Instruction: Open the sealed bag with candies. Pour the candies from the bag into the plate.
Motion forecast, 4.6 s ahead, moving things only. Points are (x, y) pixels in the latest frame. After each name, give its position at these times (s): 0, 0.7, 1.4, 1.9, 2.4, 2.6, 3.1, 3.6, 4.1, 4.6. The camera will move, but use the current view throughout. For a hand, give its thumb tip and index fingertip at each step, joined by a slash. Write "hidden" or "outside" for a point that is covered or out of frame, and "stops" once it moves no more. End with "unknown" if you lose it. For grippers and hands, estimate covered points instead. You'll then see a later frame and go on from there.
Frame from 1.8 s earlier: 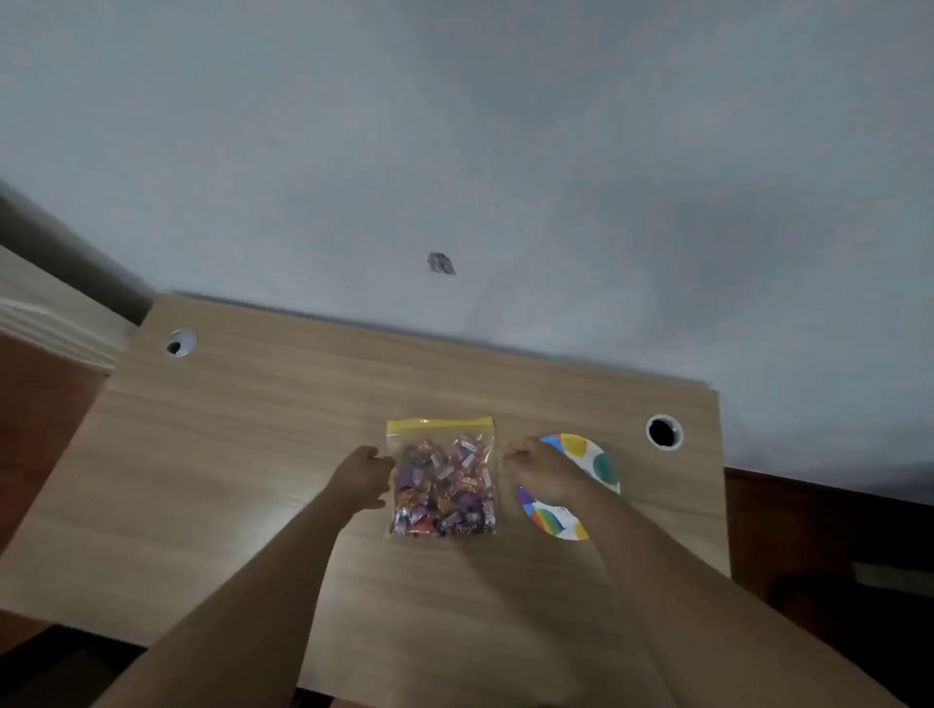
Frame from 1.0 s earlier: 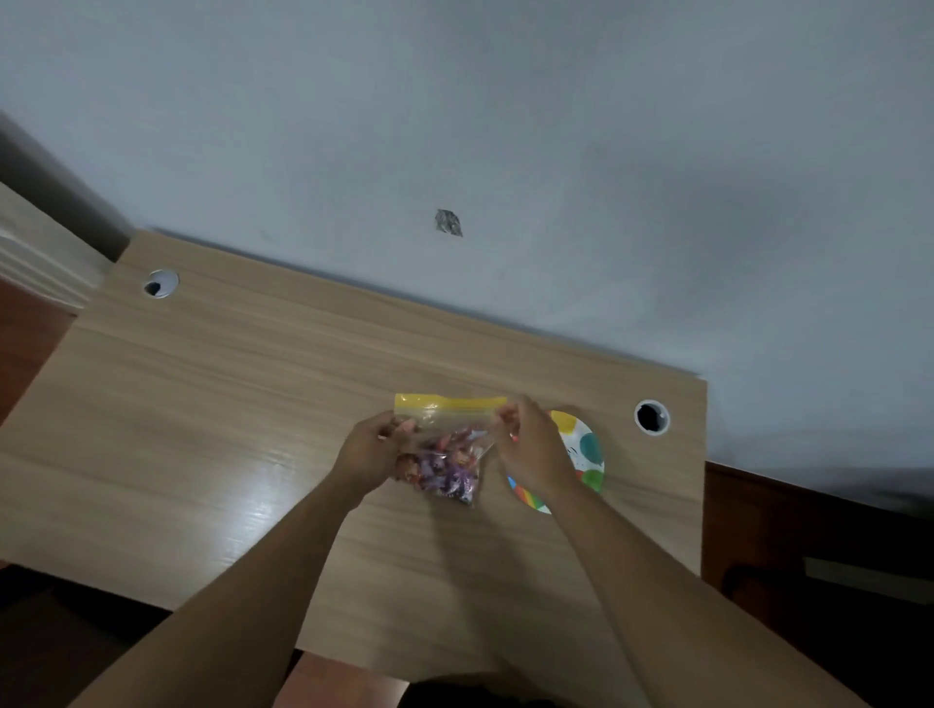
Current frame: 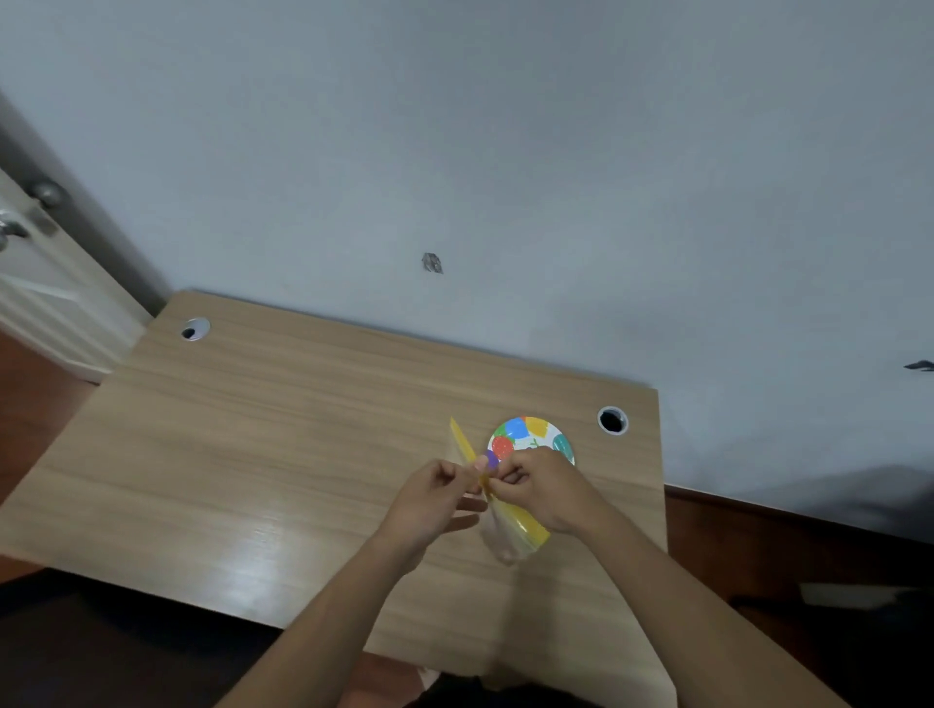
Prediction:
clear zip bag of candies with yellow seal: (502, 511) (521, 493) (523, 486) (524, 468) (531, 465) (535, 467) (550, 451) (536, 477) (536, 504) (533, 506)
left hand: (484, 461)/(473, 483) (503, 479)/(511, 485) (506, 464)/(516, 478) (479, 466)/(487, 478) (519, 512)/(494, 522) (496, 505)/(475, 446) (518, 444)/(527, 427) (537, 440)/(512, 441) (534, 484)/(538, 488) (537, 482)/(534, 491)
right hand: (491, 485)/(494, 489) (529, 483)/(526, 495) (532, 469)/(535, 476) (569, 441)/(569, 445) (570, 429)/(572, 436) (561, 426)/(563, 435) (619, 396)/(583, 404) (551, 462)/(546, 459) (548, 494)/(539, 501) (548, 498)/(540, 505)

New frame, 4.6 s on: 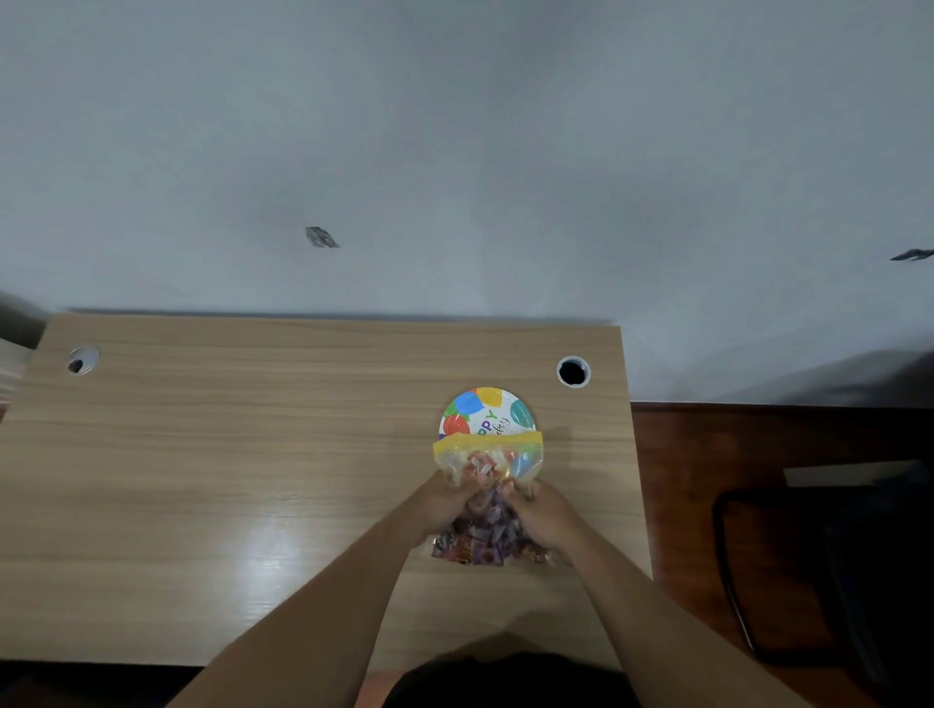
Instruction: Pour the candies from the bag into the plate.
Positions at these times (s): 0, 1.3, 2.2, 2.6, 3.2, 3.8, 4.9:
left hand: (487, 476)/(487, 485) (489, 487)/(477, 497) (488, 483)/(483, 503) (484, 480)/(481, 494) (471, 496)/(482, 507) (467, 493)/(469, 509) (474, 481)/(468, 505)
right hand: (504, 487)/(499, 491) (505, 505)/(507, 511) (510, 497)/(506, 503) (510, 498)/(507, 505) (512, 499)/(516, 518) (511, 499)/(507, 497) (506, 506)/(494, 500)

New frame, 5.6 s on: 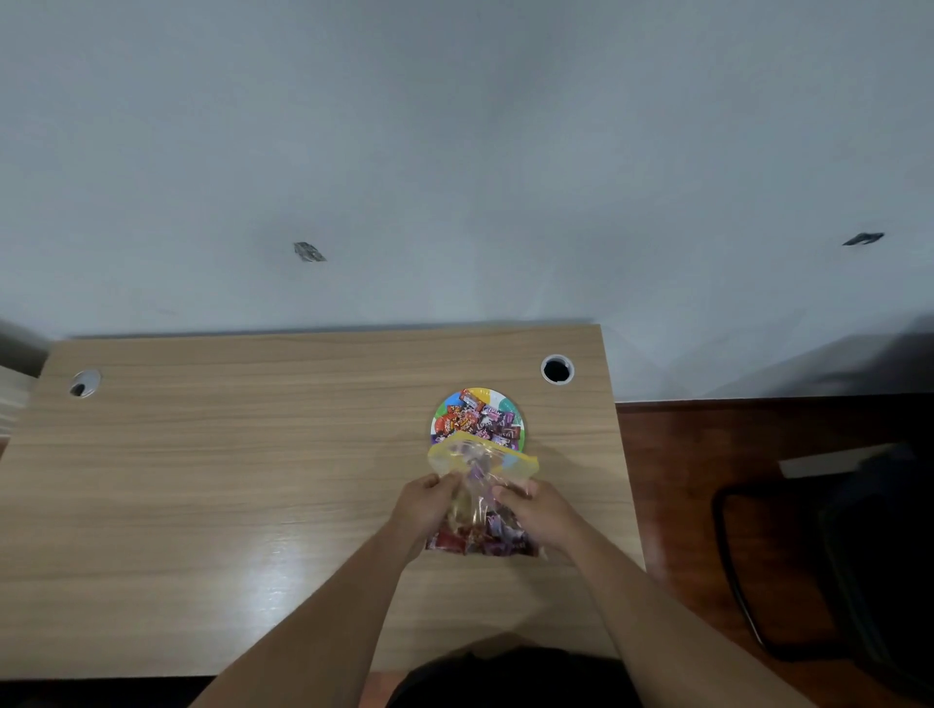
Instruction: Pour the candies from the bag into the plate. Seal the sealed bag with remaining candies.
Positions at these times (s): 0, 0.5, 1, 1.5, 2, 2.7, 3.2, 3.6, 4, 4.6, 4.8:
clear zip bag of candies with yellow seal: (480, 498) (483, 496) (484, 475) (461, 448) (416, 474) (419, 472) (414, 450) (416, 463) (410, 445) (412, 454) (409, 445)
left hand: (459, 475)/(464, 497) (459, 476)/(466, 492) (442, 475)/(446, 448) (395, 469)/(403, 474) (355, 473)/(357, 458) (349, 484)/(342, 476) (348, 470)/(347, 468) (344, 460)/(346, 461) (345, 453)/(346, 453) (350, 448)/(353, 448) (351, 444)/(355, 446)
right hand: (495, 489)/(492, 500) (499, 484)/(491, 498) (506, 473)/(495, 476) (488, 496)/(502, 439) (378, 480)/(400, 478) (381, 496)/(400, 479) (386, 480)/(402, 472) (381, 468)/(397, 468) (362, 468)/(368, 457) (360, 454)/(372, 452) (359, 451)/(375, 449)

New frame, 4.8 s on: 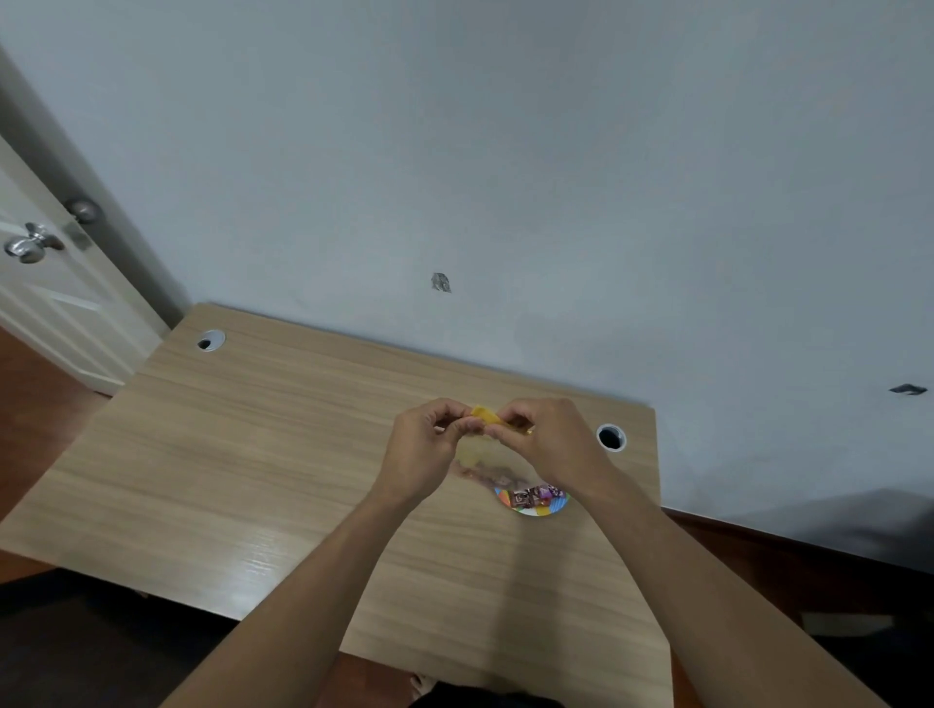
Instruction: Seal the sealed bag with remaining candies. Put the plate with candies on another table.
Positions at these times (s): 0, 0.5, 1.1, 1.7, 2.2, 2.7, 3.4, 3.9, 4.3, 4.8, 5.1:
clear zip bag of candies with yellow seal: (487, 454) (490, 455) (481, 452) (465, 436) (448, 441) (431, 488) (413, 481) stops
colorful birthday paper plate: (531, 492) (531, 492) (531, 492) (531, 492) (531, 492) (531, 492) (531, 492) (531, 492) (531, 492) (533, 474) (541, 471)
left hand: (473, 423)/(478, 424) (470, 417)/(475, 418) (468, 414)/(467, 421) (425, 396)/(429, 398) (384, 399)/(388, 403) (365, 460)/(368, 464) (355, 475)/(346, 467) (464, 475)/(471, 475) (493, 470)/(502, 471) (494, 476)/(498, 475) (499, 469)/(505, 467)
right hand: (484, 426)/(493, 431) (484, 420)/(488, 422) (481, 422)/(493, 426) (503, 430)/(509, 432) (516, 452)/(527, 456) (489, 496)/(498, 505) (513, 500)/(509, 503) (592, 497)/(589, 501) (581, 484)/(577, 488) (572, 485)/(573, 492) (585, 488)/(585, 494)

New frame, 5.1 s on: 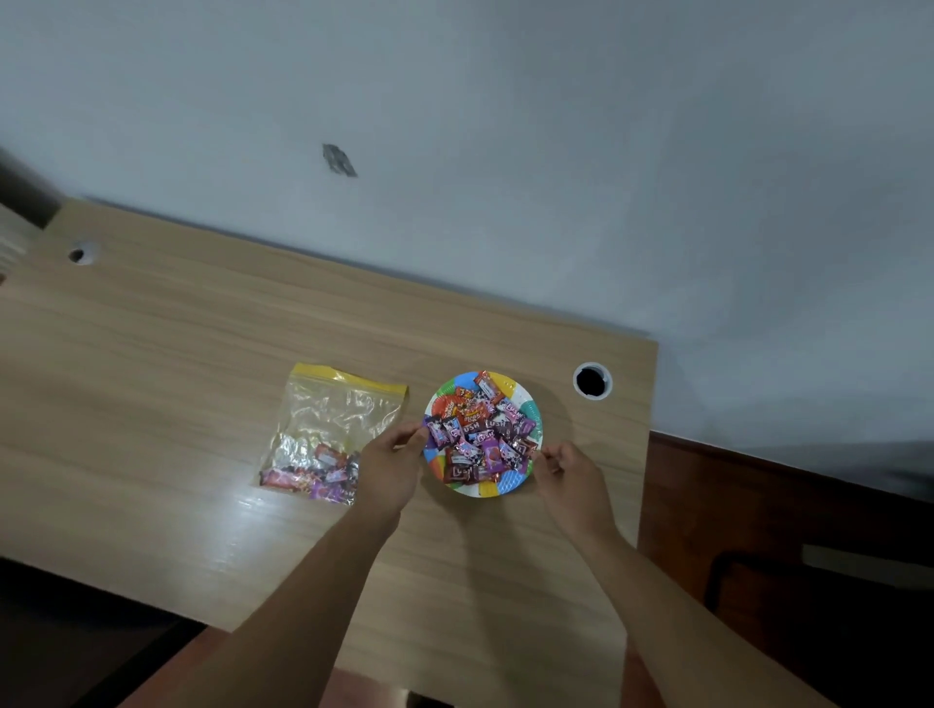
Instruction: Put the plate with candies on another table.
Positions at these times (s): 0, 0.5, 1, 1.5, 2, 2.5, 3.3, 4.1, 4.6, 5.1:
colorful birthday paper plate: (482, 434) (495, 490) (556, 698) outside outside hidden hidden hidden outside outside
left hand: (423, 433)/(430, 431) (422, 469)/(432, 472) (469, 644)/(480, 649) outside outside outside unknown
right hand: (539, 457)/(539, 464) (559, 537)/(555, 540) outside outside outside unknown

